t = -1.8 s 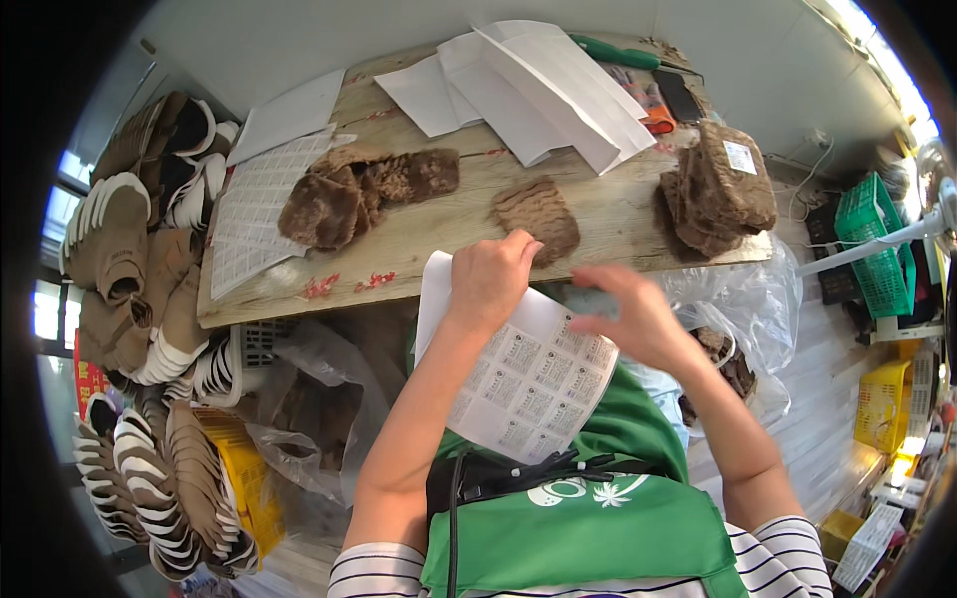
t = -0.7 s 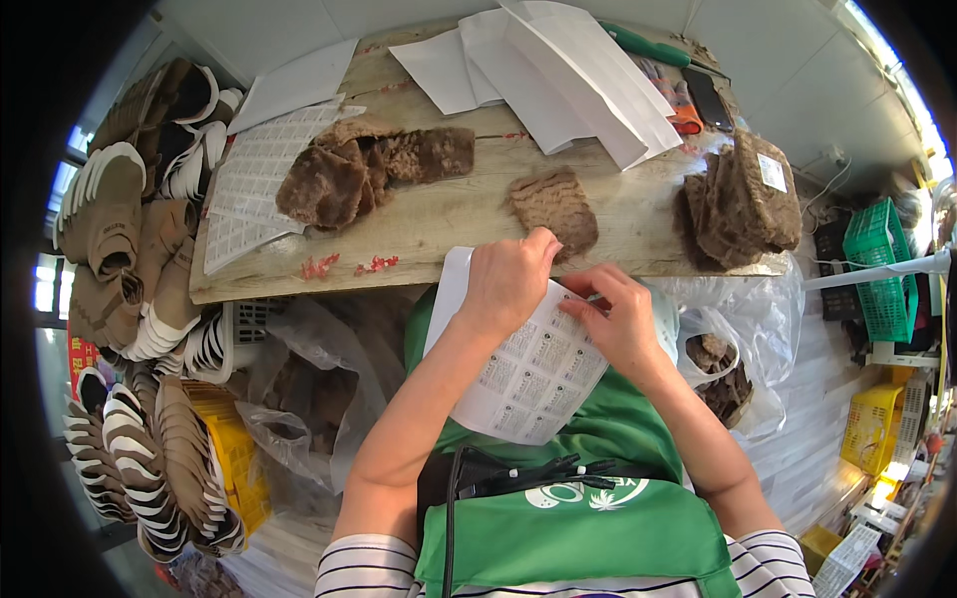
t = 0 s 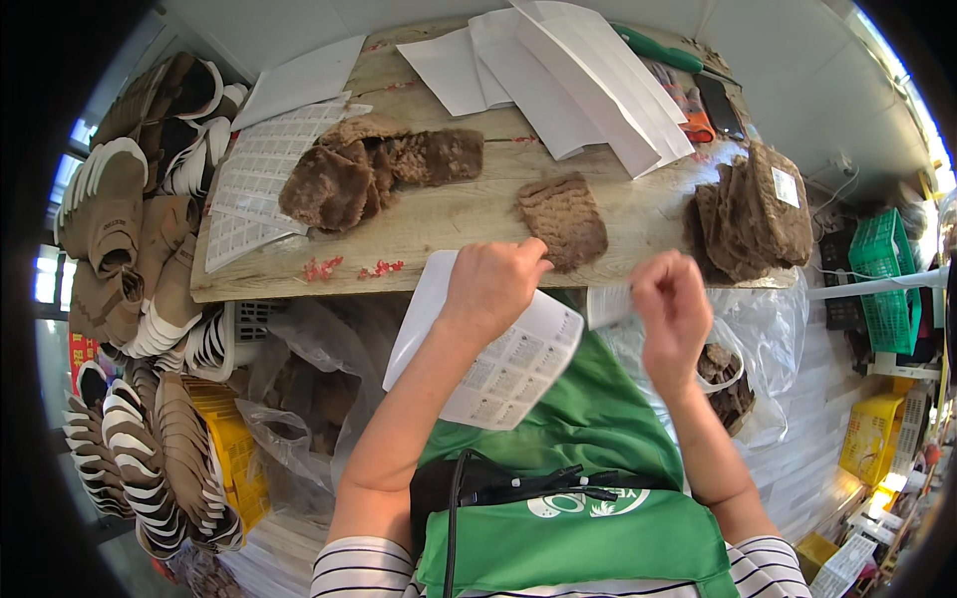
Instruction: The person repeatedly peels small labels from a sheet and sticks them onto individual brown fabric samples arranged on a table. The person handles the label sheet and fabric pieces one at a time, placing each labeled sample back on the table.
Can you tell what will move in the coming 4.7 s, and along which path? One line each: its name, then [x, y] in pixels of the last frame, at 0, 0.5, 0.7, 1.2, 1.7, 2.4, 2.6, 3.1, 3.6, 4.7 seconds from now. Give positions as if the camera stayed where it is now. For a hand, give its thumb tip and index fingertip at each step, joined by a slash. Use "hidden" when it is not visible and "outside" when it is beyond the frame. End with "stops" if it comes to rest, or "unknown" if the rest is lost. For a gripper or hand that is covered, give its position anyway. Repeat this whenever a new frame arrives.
white printed label sheet: [486, 344] [507, 348] [507, 347] [503, 339] [509, 347] [469, 349] [448, 349] [418, 360] [465, 369] [490, 369]
brown furry fabric piece: [562, 221] [564, 220] [563, 220] [563, 219] [569, 220] [763, 210] [789, 201] stops
small white label: [609, 305] [568, 213] [566, 212] [565, 209] [565, 213] [751, 187] [802, 186] stops
brown furry fabric piece: [325, 188] [325, 188] [325, 188] [325, 188] [325, 188] [325, 188] [325, 188] [330, 191] [501, 224] [523, 229]
brown smooth-backed fabric piece: hidden hidden hidden hidden hidden hidden hidden [343, 191] [513, 208] [608, 218]
left hand: [548, 265]/[542, 254] [560, 268]/[560, 251] [560, 269]/[560, 247] [560, 267]/[559, 231] [561, 267]/[556, 236] [489, 250]/[472, 261] [441, 245]/[430, 256] [384, 262]/[381, 266] [464, 267]/[452, 252] [515, 276]/[500, 248]
right hand: [625, 283]/[634, 285] [578, 206]/[583, 200] [578, 204]/[583, 199] [568, 209]/[583, 198] [571, 209]/[595, 203] [741, 168]/[743, 152] [526, 181]/[525, 168] [368, 181]/[390, 179] [558, 224]/[572, 226] [648, 223]/[653, 208]

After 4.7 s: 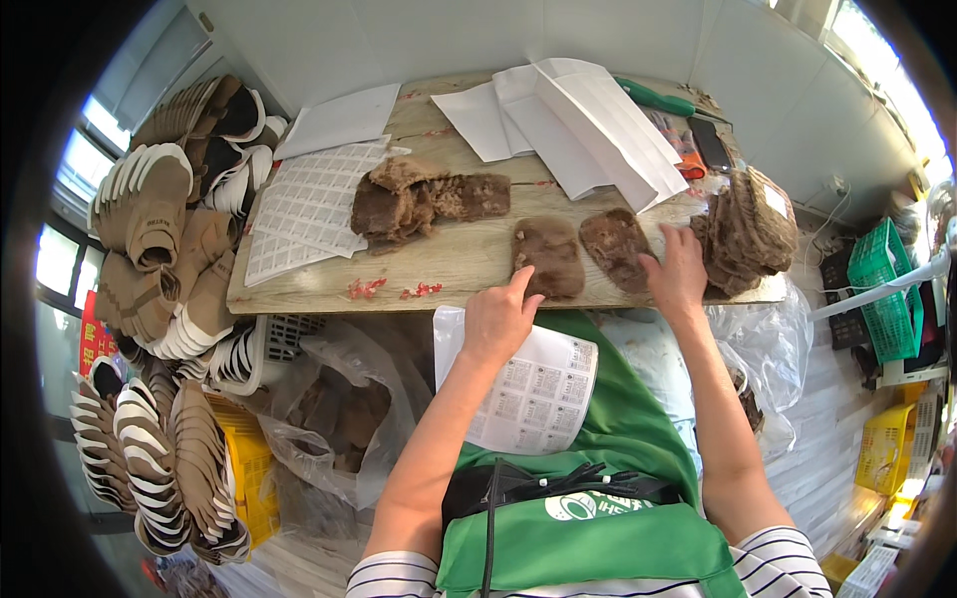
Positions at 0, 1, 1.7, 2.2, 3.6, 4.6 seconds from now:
brown furry fabric piece: [547, 256] [515, 269] [525, 247] stops
dark brown furry fabric piece: [464, 197] [473, 195] [619, 244] [604, 259] stops
left hand: [540, 298]/[527, 274] [510, 298]/[501, 280] [514, 287]/[508, 268] [539, 295]/[533, 288] [578, 313]/[576, 290] [580, 306]/[580, 295]
right hand: [653, 251]/[656, 238] [512, 208]/[503, 196] [650, 285]/[632, 262] [621, 261]/[612, 253] [588, 348]/[586, 336] [651, 304]/[658, 302]

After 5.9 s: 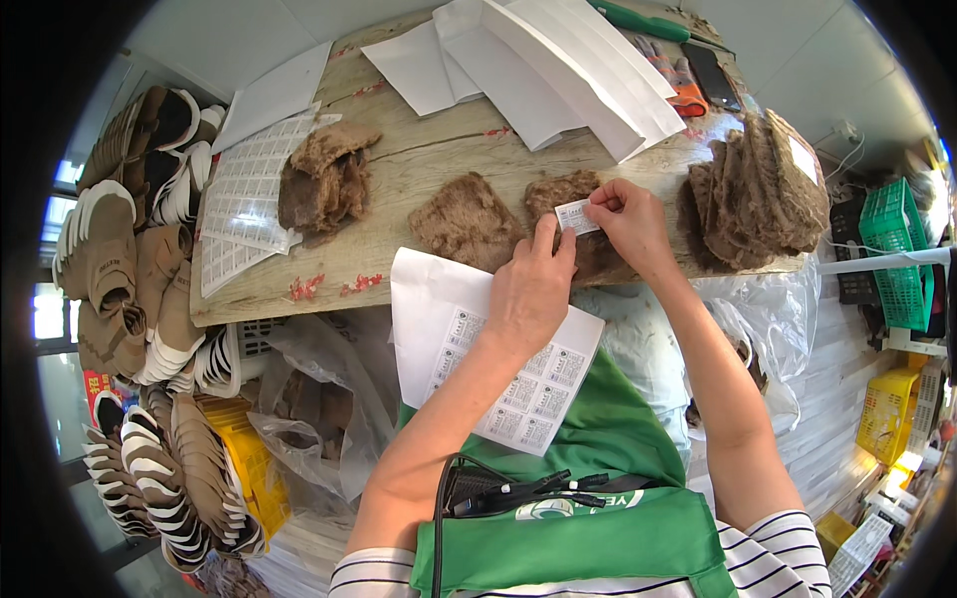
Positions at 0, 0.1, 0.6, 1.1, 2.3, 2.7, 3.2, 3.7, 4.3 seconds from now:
white printed label sheet: [490, 348] [491, 349] [489, 354] [479, 368] [462, 385] [447, 373] [454, 401] [472, 424] [494, 415]
dark brown furry fabric piece: [577, 226] [577, 226] [575, 226] [648, 223] [659, 248] stops
small white label: [577, 217] [580, 217] [574, 220] [650, 222] [661, 240] stops
left hand: [566, 274]/[566, 233] [567, 272]/[566, 234] [564, 271]/[559, 236] [546, 277]/[543, 267] [423, 355]/[429, 302] [447, 347]/[446, 295] [406, 305]/[386, 337] [501, 327]/[474, 312] [500, 261]/[498, 223]
right hand: [588, 209]/[595, 203] [586, 210]/[595, 203] [586, 203]/[610, 192] [664, 186]/[679, 156] [516, 400]/[521, 287] [491, 425]/[498, 296] [480, 400]/[476, 316] [496, 352]/[517, 354] [498, 340]/[499, 315]

